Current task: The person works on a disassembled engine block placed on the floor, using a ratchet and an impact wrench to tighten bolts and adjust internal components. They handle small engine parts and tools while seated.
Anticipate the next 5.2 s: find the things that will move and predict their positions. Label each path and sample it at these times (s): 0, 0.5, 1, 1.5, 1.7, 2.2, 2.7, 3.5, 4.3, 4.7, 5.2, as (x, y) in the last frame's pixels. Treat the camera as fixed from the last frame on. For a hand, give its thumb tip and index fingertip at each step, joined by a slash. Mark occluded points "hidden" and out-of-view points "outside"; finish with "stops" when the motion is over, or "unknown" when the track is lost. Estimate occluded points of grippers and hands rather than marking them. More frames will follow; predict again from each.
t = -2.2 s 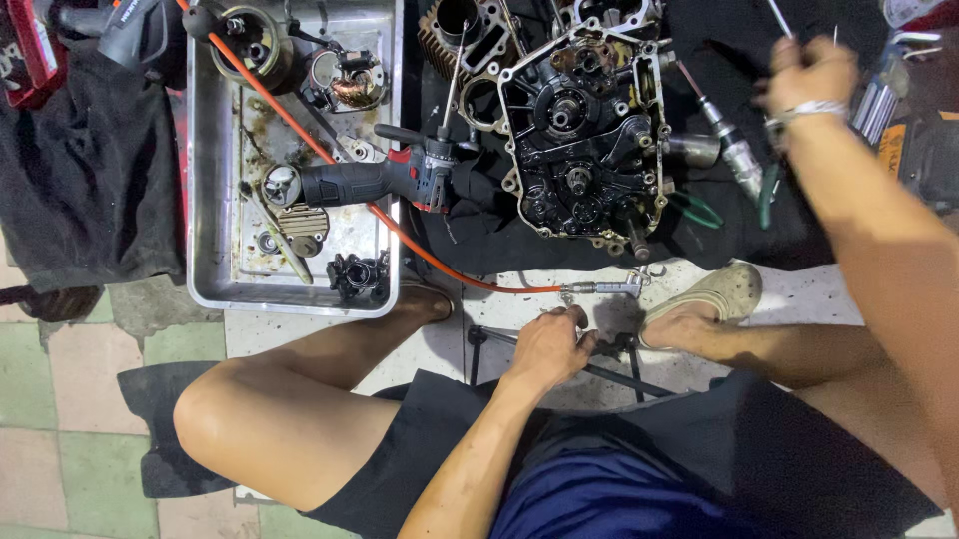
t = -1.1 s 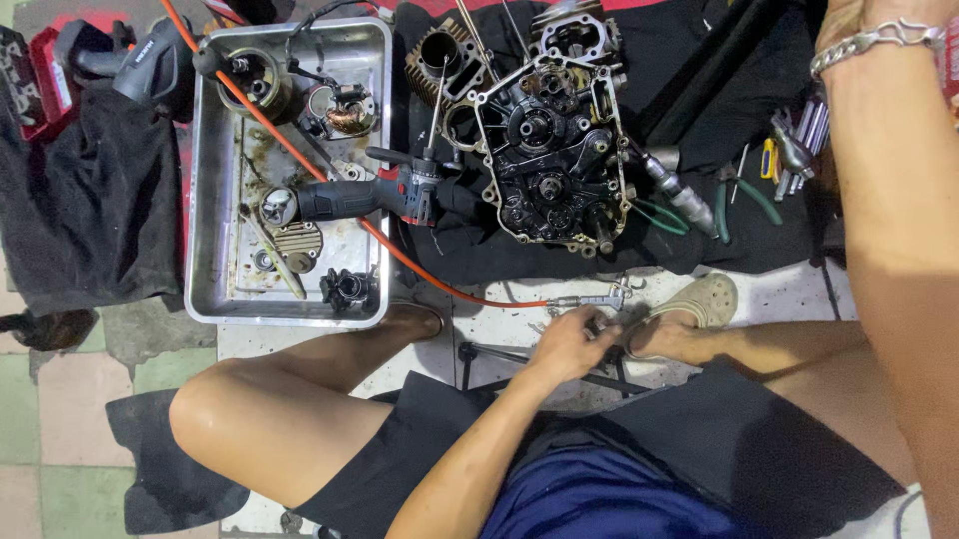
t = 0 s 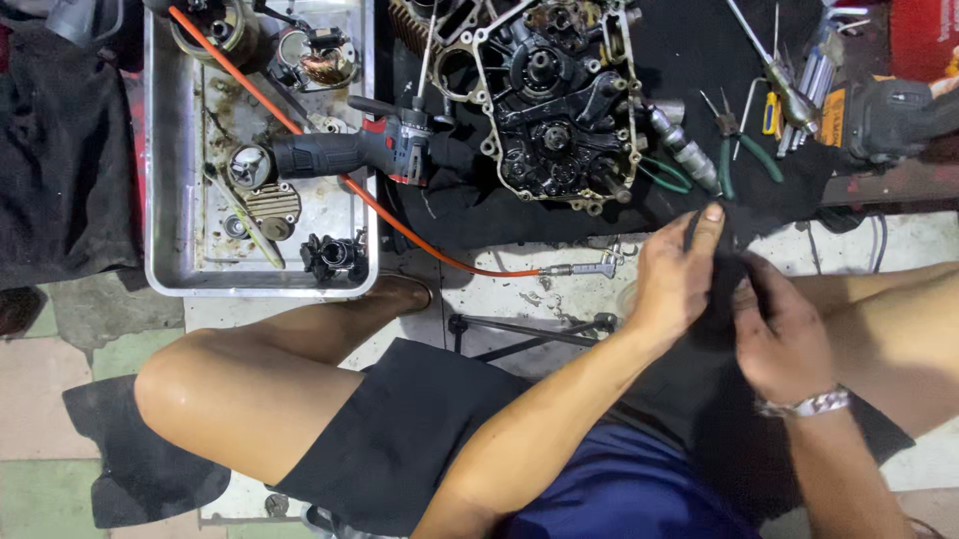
black rag: (722, 292) (689, 286) (685, 241) (681, 227) (680, 229) (695, 224) (719, 75) (725, 64) stops
small metal engine part with spring: (693, 247) (641, 266) (635, 286) (637, 290) (637, 291) (638, 295) (627, 282) (500, 240) (514, 200) (498, 227) (524, 252)
left hand: (722, 216)/(726, 233) (670, 275)/(664, 251) (644, 288)/(646, 281) (647, 274)/(649, 271) (646, 275)/(648, 272) (652, 298)/(656, 290) (653, 284)/(649, 281) (523, 235)/(511, 229) (531, 201)/(513, 185) (499, 227)/(505, 224) (515, 223)/(524, 240)
right hand: (743, 286)/(753, 257) (674, 270)/(692, 251) (665, 220)/(688, 200) (660, 218)/(679, 206) (661, 215)/(681, 206) (677, 205)/(702, 185) (714, 109)/(748, 67) (587, 293)/(594, 260) (582, 301)/(590, 267) stops

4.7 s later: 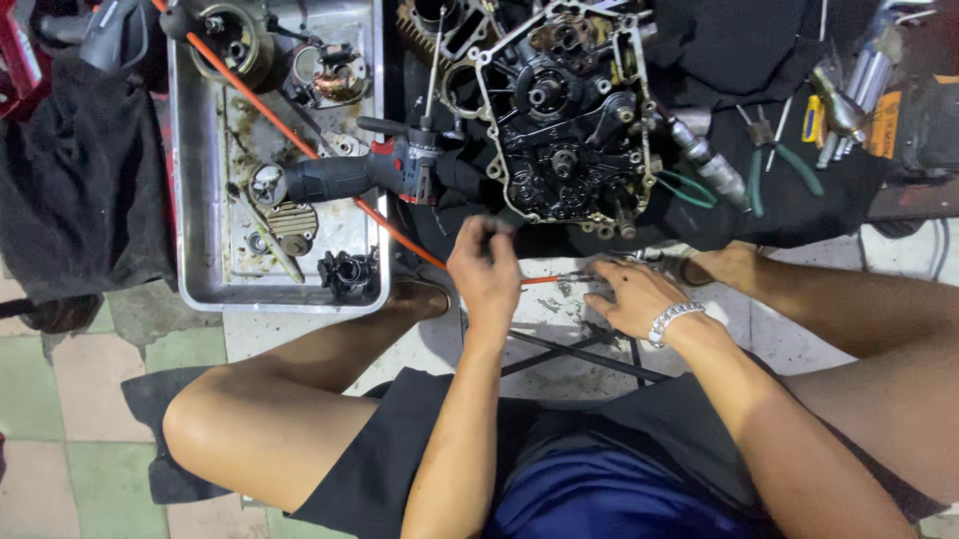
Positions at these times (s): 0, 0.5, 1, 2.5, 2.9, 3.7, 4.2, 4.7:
small metal engine part with spring: (494, 232) (522, 257) (531, 265) (549, 280) (550, 278) (548, 275) stops
left hand: (495, 232)/(502, 229) (512, 228)/(522, 245) (547, 245)/(542, 272) (537, 235)/(558, 248) (540, 236)/(557, 247) stops
right hand: (589, 301)/(596, 269) (591, 301)/(596, 270) (602, 304)/(605, 272) (595, 305)/(603, 267) (595, 306)/(605, 269) (594, 308)/(602, 270) (608, 290)/(621, 254) (604, 295)/(616, 258)

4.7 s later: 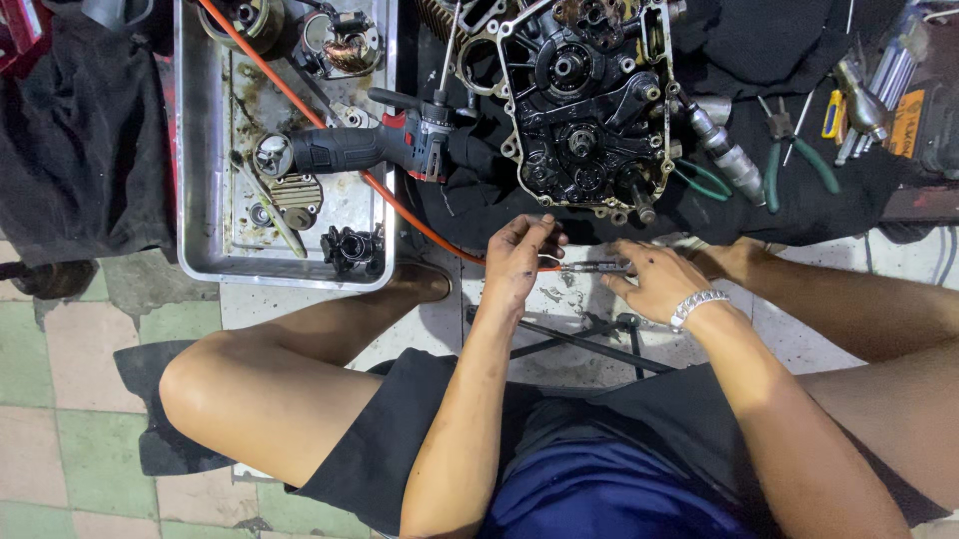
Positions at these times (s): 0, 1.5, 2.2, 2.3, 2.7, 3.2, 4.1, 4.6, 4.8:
black wiping cloth: hidden hidden hidden hidden hidden hidden (508, 231) (492, 234) (490, 251)
small metal engine part with spring: (550, 252) (531, 175) hidden hidden hidden hidden hidden hidden hidden
left hand: (548, 216)/(555, 229) (540, 188)/(536, 162) (536, 188)/(517, 158) (524, 196)/(514, 177) (504, 216)/(519, 214) (491, 210)/(501, 235) (542, 266)/(516, 267) (474, 229)/(466, 206) (485, 265)/(490, 251)
right hand: (606, 280)/(619, 245) (601, 287)/(612, 250) (595, 287)/(603, 252) (595, 288)/(601, 254) (596, 291)/(602, 258) (592, 288)/(599, 255) (524, 217)/(522, 204) (486, 230)/(479, 217) (491, 199)/(486, 208)

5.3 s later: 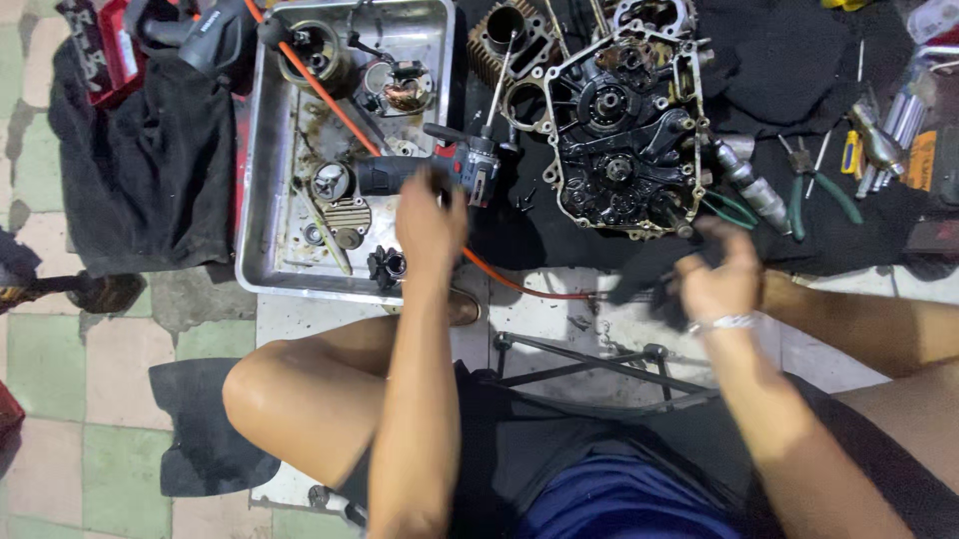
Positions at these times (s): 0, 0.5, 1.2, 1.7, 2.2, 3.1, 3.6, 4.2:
chrome ratchet wrench: hidden hidden (551, 295) (564, 323) (555, 321) (556, 327) (539, 333) (583, 322)
black wiping cloth: (653, 275) (842, 115) (789, 115) stops
left hand: (458, 188)/(439, 177) (448, 145)/(445, 122) (499, 318)/(496, 336) (520, 232)/(513, 207) (531, 225)/(519, 205) (531, 250)/(518, 222) (389, 299)/(378, 285) (531, 280)/(533, 244)
right hand: (682, 261)/(698, 230) (801, 127)/(895, 52) (542, 331)/(539, 309) (547, 325)/(547, 337) (539, 326)/(540, 342) (538, 332)/(540, 346) (525, 337)/(536, 353) (570, 328)/(578, 318)

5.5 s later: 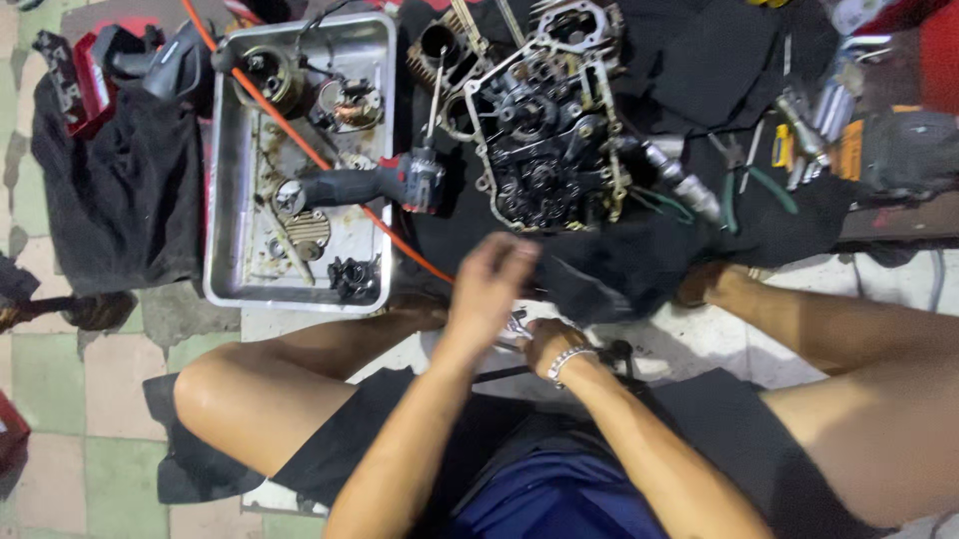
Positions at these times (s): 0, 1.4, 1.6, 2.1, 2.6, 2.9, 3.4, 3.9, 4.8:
chrome ratchet wrench: (520, 331) (547, 309) (543, 301) (499, 261) (490, 244) (469, 254) (486, 260) (484, 251) (462, 238)
crumpled black cloth: (587, 273) (430, 248) (426, 251) (416, 252) stops
left hand: (533, 244)/(533, 252) (495, 221)/(481, 210) (496, 221)/(478, 221) (497, 227)/(479, 226) (503, 239)/(485, 239) (498, 266)/(488, 245) (506, 264)/(492, 254) (502, 261)/(491, 249) (454, 259)/(455, 251)
right hand: (524, 344)/(531, 341) (544, 317)/(558, 321) (539, 307)/(556, 283) (506, 259)/(520, 261) (503, 244)/(508, 252) (501, 236)/(489, 239) (510, 235)/(499, 251) (502, 234)/(493, 249) (486, 225)/(469, 224)

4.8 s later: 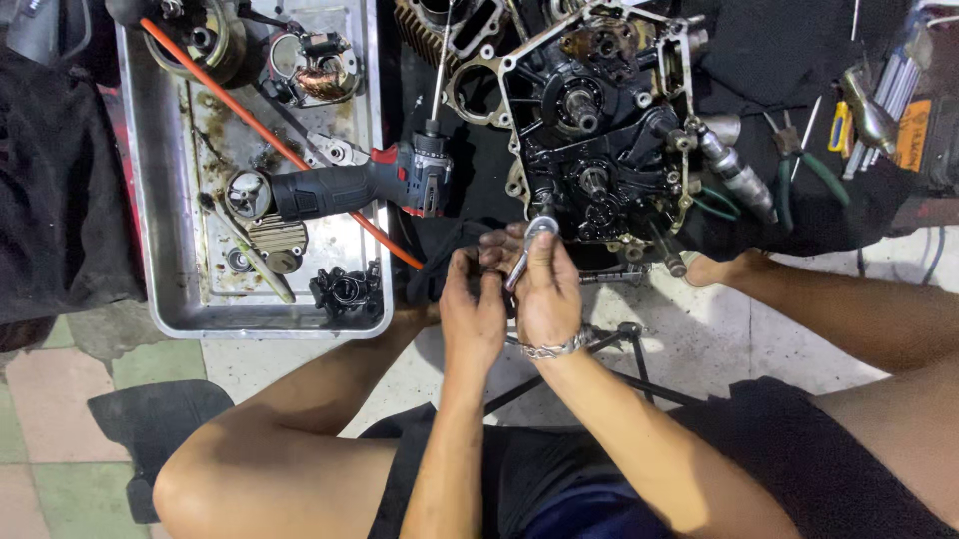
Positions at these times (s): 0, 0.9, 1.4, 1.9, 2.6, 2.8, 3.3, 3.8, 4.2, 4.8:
chrome ratchet wrench: (523, 262) (526, 263) (555, 337) (737, 228) (754, 163) stops
crumpled black cloth: (442, 255) (442, 255) (471, 253) (462, 209) (445, 219) stops
left hand: (490, 272)/(489, 260) (498, 267)/(500, 265) (451, 244)/(439, 227) (494, 236)/(487, 226) (541, 222)/(537, 198) (538, 222)/(542, 195) (533, 224)/(537, 200) (566, 230)/(539, 219) (578, 229)/(548, 213) (535, 211)/(520, 190)
right hand: (541, 234)/(512, 230) (512, 254)/(508, 258) (531, 344)/(538, 324) (699, 281)/(735, 234) (577, 268)/(598, 236) (558, 244)/(580, 219) (558, 232)/(579, 220) (628, 263)/(653, 238) (612, 268)/(629, 247) (604, 263)/(626, 241)

